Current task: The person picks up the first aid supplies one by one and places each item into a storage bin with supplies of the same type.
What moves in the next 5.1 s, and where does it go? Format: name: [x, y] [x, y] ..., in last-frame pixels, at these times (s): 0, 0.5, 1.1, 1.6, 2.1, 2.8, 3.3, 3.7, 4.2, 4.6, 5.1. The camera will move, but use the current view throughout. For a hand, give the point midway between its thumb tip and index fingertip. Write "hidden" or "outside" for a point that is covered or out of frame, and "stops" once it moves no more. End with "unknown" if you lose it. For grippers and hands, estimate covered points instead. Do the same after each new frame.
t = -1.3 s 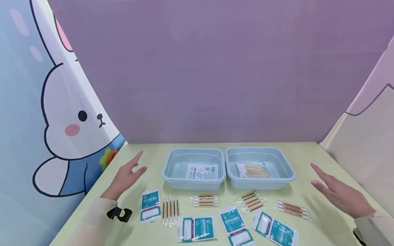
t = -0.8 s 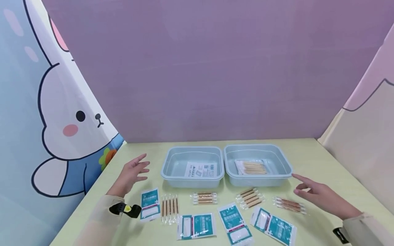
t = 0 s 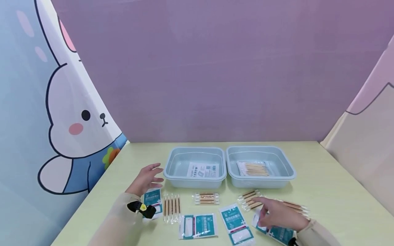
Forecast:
teal and white bandage packet: [236, 226] [236, 226] [236, 226] [236, 226] [236, 224] [236, 221] [229, 204] [224, 193] [218, 177] [213, 171] [209, 166]
right hand: [254, 214] [246, 216] [240, 218] [234, 219] unknown

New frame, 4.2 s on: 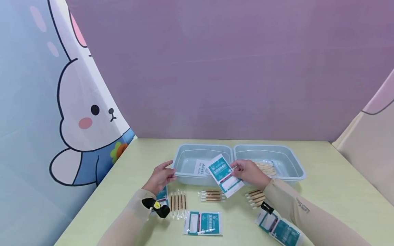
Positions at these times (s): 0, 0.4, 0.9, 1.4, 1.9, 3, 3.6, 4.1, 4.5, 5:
teal and white bandage packet: [225, 176] [221, 170] [216, 165] [208, 159] [201, 153] [199, 162] [201, 173] stops
right hand: [229, 172] [226, 167] [221, 160] [212, 154] [205, 149] [199, 153] [206, 155] [202, 166] [202, 174] [201, 188]

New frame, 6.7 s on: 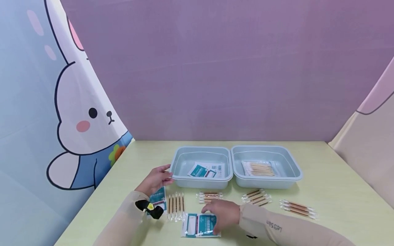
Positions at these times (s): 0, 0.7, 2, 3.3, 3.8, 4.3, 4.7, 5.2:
teal and white bandage packet: [201, 225] [202, 224] [201, 215] [200, 180] [196, 167] [202, 162] [202, 158] [200, 160]
right hand: [206, 225] [204, 226] [209, 209] [207, 177] [203, 164] [208, 158] [208, 155] [204, 156]

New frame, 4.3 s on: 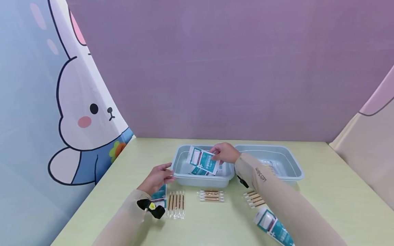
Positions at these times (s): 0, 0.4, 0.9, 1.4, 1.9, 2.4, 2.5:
teal and white bandage packet: [203, 160] [203, 156] [200, 158] [203, 158] [206, 161] [203, 169] [203, 169]
right hand: [209, 157] [209, 154] [205, 154] [206, 151] [208, 153] [218, 149] [220, 148]

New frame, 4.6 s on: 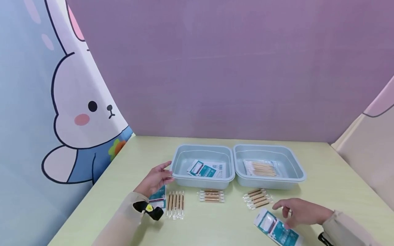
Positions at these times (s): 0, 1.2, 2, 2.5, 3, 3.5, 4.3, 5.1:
teal and white bandage packet: [278, 229] [275, 229] [265, 214] [262, 208] [256, 200] [247, 195] [238, 186] [228, 176]
right hand: [278, 219] [275, 227] [264, 207] [263, 201] [257, 194] [249, 189] [241, 181] [230, 171]

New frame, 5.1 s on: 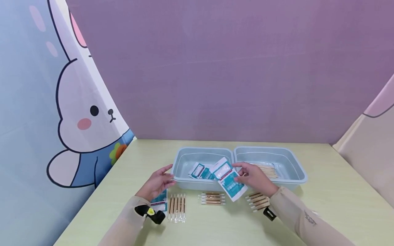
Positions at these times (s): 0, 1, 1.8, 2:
teal and white bandage packet: [229, 178] [212, 173] [202, 161] [202, 161]
right hand: [232, 174] [214, 167] [204, 155] [203, 154]

